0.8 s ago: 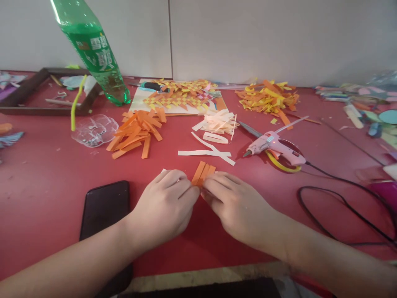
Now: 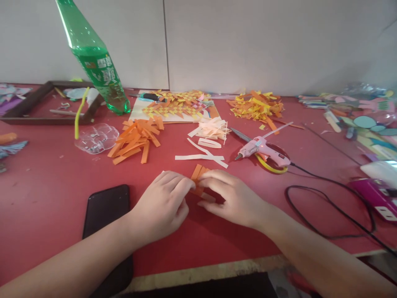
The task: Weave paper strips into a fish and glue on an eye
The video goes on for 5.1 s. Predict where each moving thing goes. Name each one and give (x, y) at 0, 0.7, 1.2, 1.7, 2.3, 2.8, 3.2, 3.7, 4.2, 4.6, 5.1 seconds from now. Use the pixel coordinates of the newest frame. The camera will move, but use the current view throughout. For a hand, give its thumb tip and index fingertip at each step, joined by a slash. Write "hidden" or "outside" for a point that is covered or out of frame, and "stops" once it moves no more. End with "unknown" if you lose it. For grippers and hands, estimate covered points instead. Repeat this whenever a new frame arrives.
orange and cream paper strip weave: (198, 182) (198, 188) (198, 206) (197, 199) (201, 203) (201, 202) (204, 204) stops
left hand: (181, 199)/(193, 191) (187, 192)/(193, 191) (196, 190)/(193, 186) (190, 191)/(193, 185) (192, 204)/(192, 200) (200, 216)/(196, 198) (201, 218)/(198, 204) (200, 216)/(198, 207) (201, 219)/(201, 205) (202, 222)/(200, 204) (201, 222)/(200, 203)
right hand: (203, 200)/(199, 190) (209, 192)/(205, 197) (215, 189)/(211, 174) (211, 183)/(210, 177) (204, 221)/(200, 200) (208, 212)/(204, 204) (211, 196)/(202, 197) (208, 208)/(203, 200) (212, 193)/(200, 186) (210, 196)/(204, 196) (207, 189)/(207, 194)

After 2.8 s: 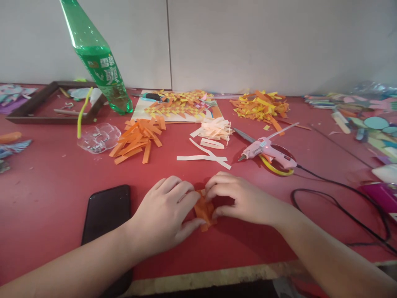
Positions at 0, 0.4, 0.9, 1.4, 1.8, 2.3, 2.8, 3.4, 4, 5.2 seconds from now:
left hand: (202, 219)/(198, 200) (203, 221)/(200, 206) (203, 219)/(200, 210) (203, 222)/(203, 207) (204, 225)/(203, 206) (204, 225)/(202, 205) (205, 227)/(201, 206) (205, 226)/(202, 200) (203, 224)/(200, 201) (196, 211)/(193, 202)
right hand: (211, 214)/(207, 206) (214, 198)/(204, 199) (210, 210)/(206, 202) (215, 195)/(202, 187) (213, 198)/(206, 198) (210, 191)/(209, 196) (210, 191)/(213, 196) (212, 190)/(213, 191) (207, 186)/(210, 190) (209, 192)/(207, 192)

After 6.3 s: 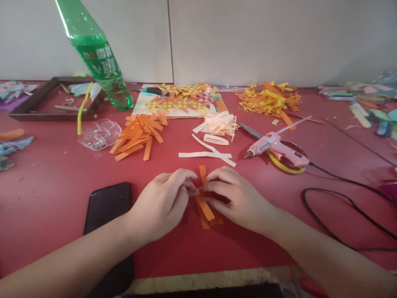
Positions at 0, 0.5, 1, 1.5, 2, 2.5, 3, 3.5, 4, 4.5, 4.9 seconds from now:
orange and cream paper strip weave: (203, 201) (206, 197) (208, 194) (208, 193) (206, 192) (205, 193) (205, 193) (204, 193) (204, 193) stops
left hand: (182, 187)/(196, 182) (191, 198)/(201, 196) (199, 204)/(203, 196) (204, 218)/(199, 203) (193, 207)/(201, 198) (200, 207)/(202, 207) (201, 205)/(201, 208) (203, 209)/(198, 209) (204, 211)/(199, 210) (202, 215)/(197, 210) (207, 221)/(200, 211)
right hand: (206, 195)/(202, 194) (216, 186)/(207, 192) (210, 201)/(221, 194) (213, 201)/(222, 199) (216, 202)/(208, 206) (216, 206)/(209, 211) (216, 208)/(205, 212) (220, 207)/(206, 206) (218, 209)/(212, 212) (220, 194)/(211, 198) (203, 154)/(197, 159)

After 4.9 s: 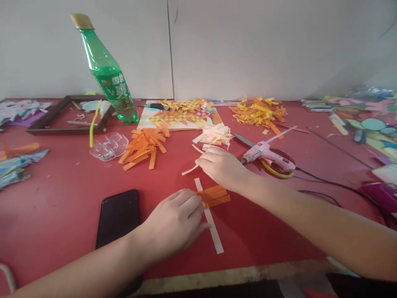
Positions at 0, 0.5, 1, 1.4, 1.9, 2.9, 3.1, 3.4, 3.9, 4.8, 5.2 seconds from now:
long cream paper strip: (198, 166) (223, 211) (222, 216) (222, 208) (220, 211) (216, 213) stops
left hand: (209, 222)/(202, 214) (207, 224)/(204, 213) (209, 225)/(204, 211) (210, 224)/(206, 211) (210, 226)/(206, 210) (209, 225)/(206, 211) (208, 225)/(205, 211) (208, 227)/(205, 211) (208, 226)/(207, 206) stops
right hand: (203, 162)/(198, 166) (212, 196)/(216, 194) (219, 204)/(211, 202) (219, 197)/(211, 198) (214, 207)/(206, 199) (216, 202)/(204, 197) (215, 203)/(205, 197) (215, 203)/(205, 198) (213, 201)/(206, 198) (214, 200)/(208, 200) (215, 199)/(209, 201)

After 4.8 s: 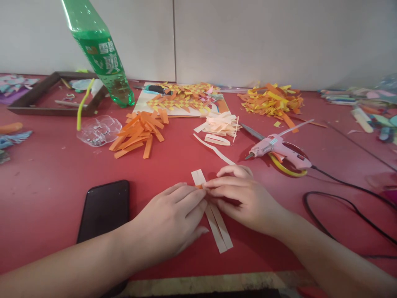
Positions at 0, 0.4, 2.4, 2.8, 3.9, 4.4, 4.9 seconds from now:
left hand: (206, 224)/(206, 203) (206, 226)/(205, 203) (202, 230)/(205, 202) (203, 229)/(206, 202) (204, 231)/(203, 208) stops

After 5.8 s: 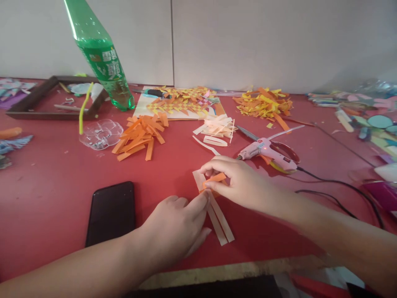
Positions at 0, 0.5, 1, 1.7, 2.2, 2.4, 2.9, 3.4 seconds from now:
right hand: (209, 181)/(202, 176) (211, 181)/(206, 175) (212, 180)/(206, 171) (213, 182)/(211, 187) (216, 189)/(204, 188) (215, 190)/(206, 190) (212, 189)/(208, 193) (214, 192)/(206, 189)

